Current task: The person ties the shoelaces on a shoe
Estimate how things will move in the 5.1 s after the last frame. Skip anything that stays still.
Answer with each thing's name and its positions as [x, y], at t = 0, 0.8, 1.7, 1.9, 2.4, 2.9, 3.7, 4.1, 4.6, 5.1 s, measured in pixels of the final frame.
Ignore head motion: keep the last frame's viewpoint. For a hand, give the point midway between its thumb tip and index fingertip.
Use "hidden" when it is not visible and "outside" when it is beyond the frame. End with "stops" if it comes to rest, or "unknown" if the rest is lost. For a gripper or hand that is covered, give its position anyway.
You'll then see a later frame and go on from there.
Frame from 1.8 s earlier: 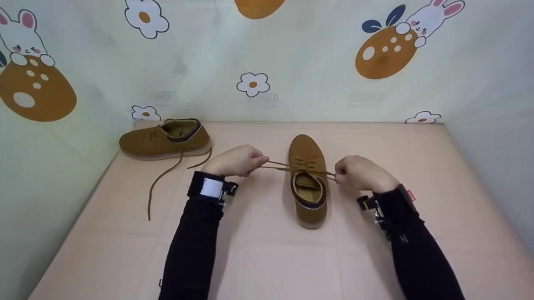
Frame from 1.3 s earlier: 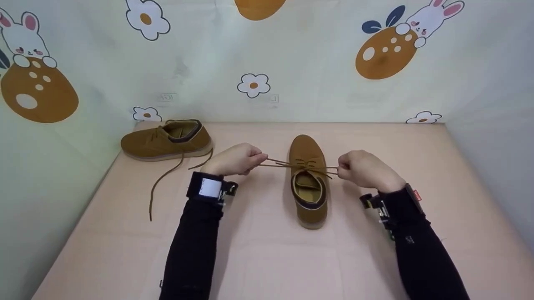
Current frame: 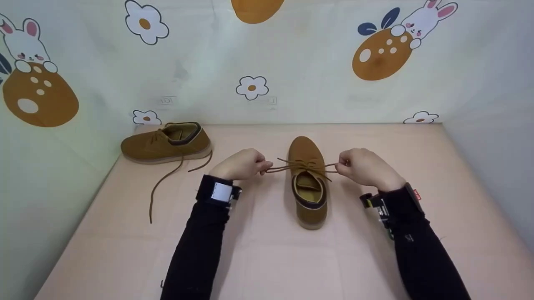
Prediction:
left hand: [264, 172] [268, 167] [274, 164] [274, 177] stops

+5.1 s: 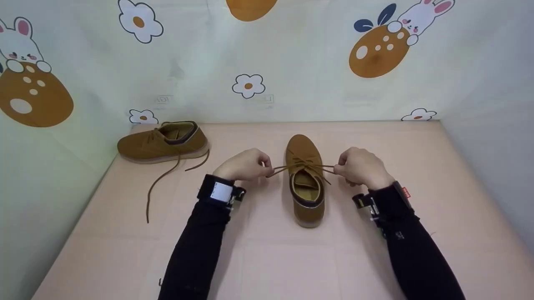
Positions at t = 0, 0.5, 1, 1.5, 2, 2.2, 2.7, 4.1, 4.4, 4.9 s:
brown suede lace-up shoe: [305, 180] [306, 180] [305, 180] [305, 180] [305, 180] [305, 181] [326, 168] [372, 160] stops
left hand: [268, 177] [268, 176] [262, 175] [264, 177] [277, 179] [289, 190] [314, 183] [341, 163] [257, 141] [161, 144]
right hand: [336, 175] [337, 170] [338, 170] [335, 174] [331, 177] [320, 189] [337, 178] [386, 160] [382, 151] [356, 160]

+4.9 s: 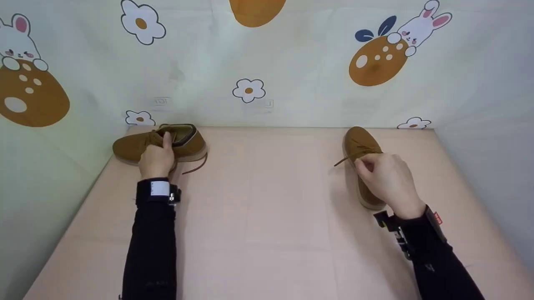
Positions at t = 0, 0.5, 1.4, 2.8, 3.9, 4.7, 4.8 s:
brown suede lace-up shoe: [161, 145] [176, 149] [295, 169] [292, 191] [293, 190] [289, 190] [288, 190]
left hand: [158, 146] [164, 150] [272, 170] [267, 149] [292, 148] [265, 160] [271, 159]
right hand: [355, 167] [344, 169] [316, 166] [347, 178] [355, 177] [278, 129] [287, 141]

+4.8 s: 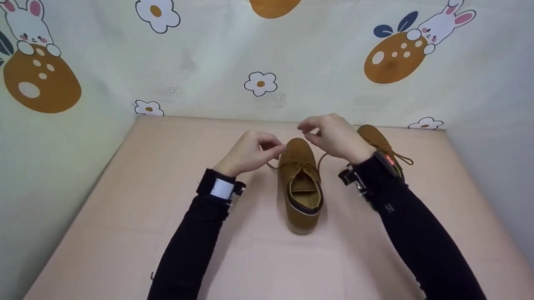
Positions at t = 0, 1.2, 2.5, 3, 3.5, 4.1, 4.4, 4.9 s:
left hand: [283, 154] [268, 160] [290, 163] [290, 165] [290, 166] [288, 166] [287, 166] [279, 163]
right hand: [299, 136] [394, 145] [308, 170] [314, 167] [313, 173] [344, 160] [314, 171] [342, 164]

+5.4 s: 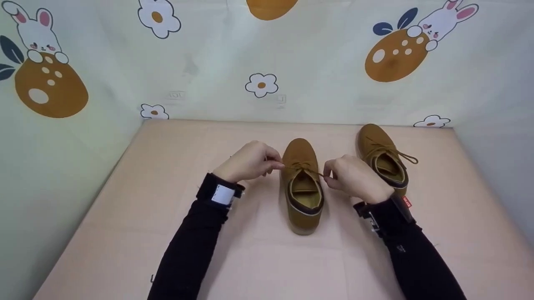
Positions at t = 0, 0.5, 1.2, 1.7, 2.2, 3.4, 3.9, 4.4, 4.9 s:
left hand: [279, 171] [267, 172] [265, 153] [266, 131] [289, 121] [286, 168] [286, 169] [285, 170] [280, 161]
right hand: [326, 181] [340, 182] [337, 180] [336, 183] [335, 184] [356, 164] [320, 114] [277, 133] [286, 172]

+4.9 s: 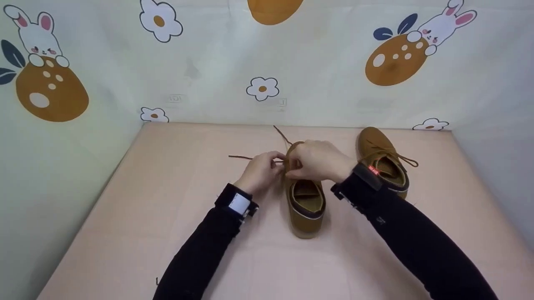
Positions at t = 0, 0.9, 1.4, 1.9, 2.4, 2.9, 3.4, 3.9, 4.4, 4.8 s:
left hand: [282, 164] [271, 170] [276, 196] [263, 192] [272, 168] [274, 162] [290, 179] [290, 175] [292, 171] [289, 169]
right hand: [288, 175] [301, 182] [306, 164] [309, 161] [307, 162] stops

